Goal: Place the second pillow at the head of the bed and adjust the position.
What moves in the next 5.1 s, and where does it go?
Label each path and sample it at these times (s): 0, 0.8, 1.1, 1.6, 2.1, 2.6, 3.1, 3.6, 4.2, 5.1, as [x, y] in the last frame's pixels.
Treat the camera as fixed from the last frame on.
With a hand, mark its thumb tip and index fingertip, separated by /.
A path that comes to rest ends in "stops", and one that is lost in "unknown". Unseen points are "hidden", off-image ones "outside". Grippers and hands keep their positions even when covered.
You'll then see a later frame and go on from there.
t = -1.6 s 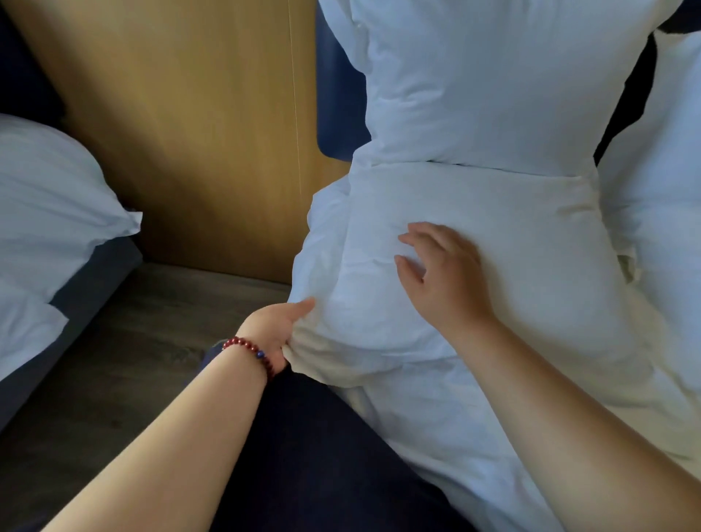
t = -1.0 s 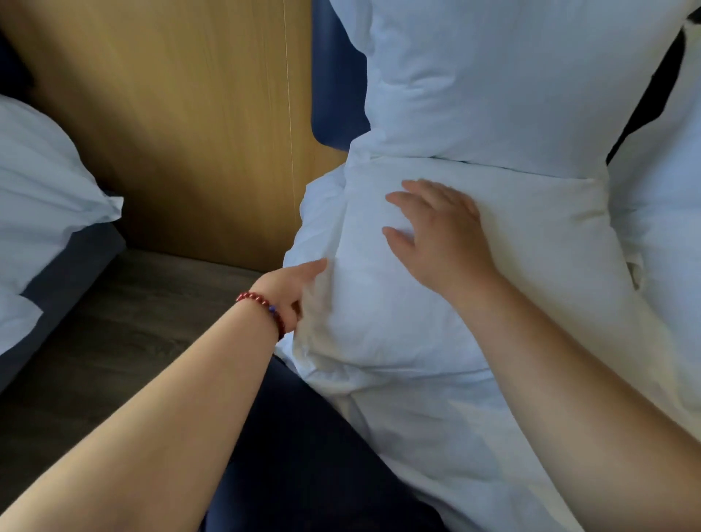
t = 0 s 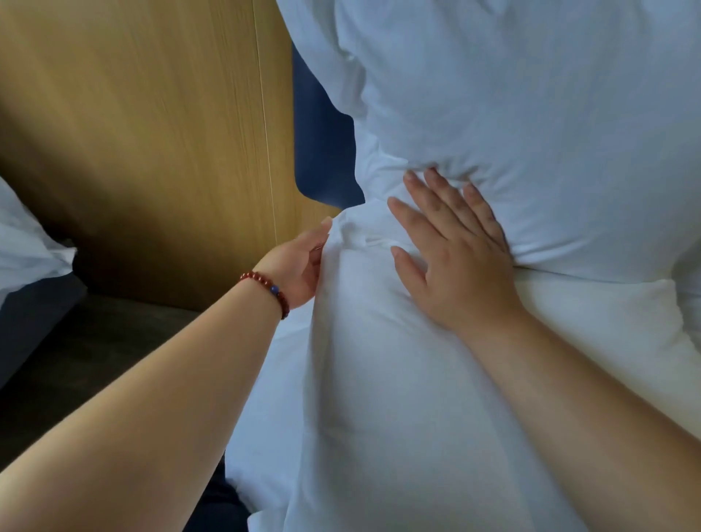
white pillow: [526, 115] [515, 119] [520, 117] [554, 117] [565, 124] [533, 144] [530, 149] [533, 164] [565, 161] [563, 181]
white pillow: [482, 400] [457, 319] stops
left hand: [332, 226]/[347, 236] [342, 202]/[343, 212] [344, 190]/[358, 188] [316, 143]/[322, 139] outside outside outside outside outside outside
right hand: [405, 235]/[402, 188] [406, 243]/[404, 198] [406, 244]/[403, 201] [415, 244]/[411, 201] [427, 16]/outside outside [621, 13]/[665, 56] [644, 34]/[658, 96] [664, 28]/[639, 41] outside

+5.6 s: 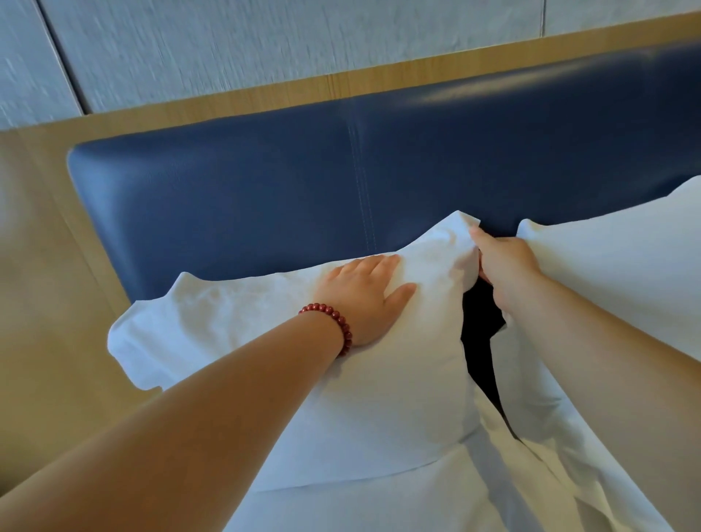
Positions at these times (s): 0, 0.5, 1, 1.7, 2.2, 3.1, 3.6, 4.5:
white pillow: [345, 378] [342, 382] [335, 381] [322, 370] [307, 365] [314, 355] stops
left hand: [410, 282]/[396, 254] [407, 286]/[394, 258] [396, 290]/[381, 259] [231, 275]/[238, 270] [185, 330]/[172, 296] outside outside outside
right hand: [472, 226]/[472, 251] [492, 224]/[485, 249] [409, 245]/[398, 230] [387, 234]/[394, 240] [373, 312]/[381, 281] outside outside outside

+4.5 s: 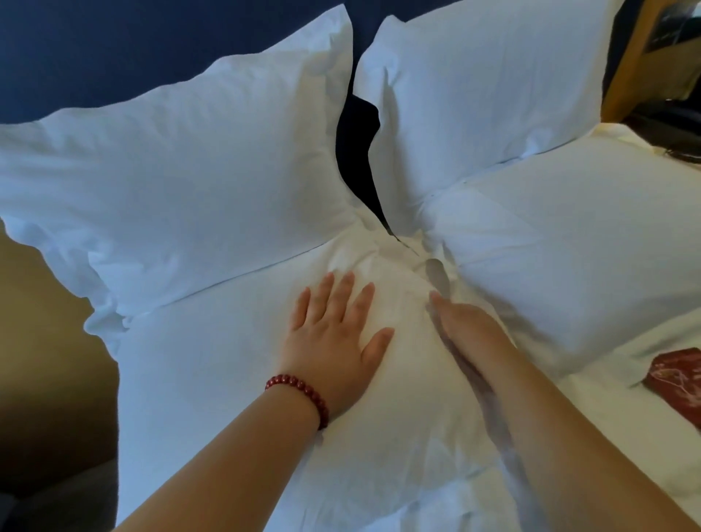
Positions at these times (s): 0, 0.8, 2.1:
left hand: [388, 327]/[370, 276] [375, 486]/[359, 402] outside
right hand: [432, 297]/[433, 319] [412, 397]/[418, 353] outside

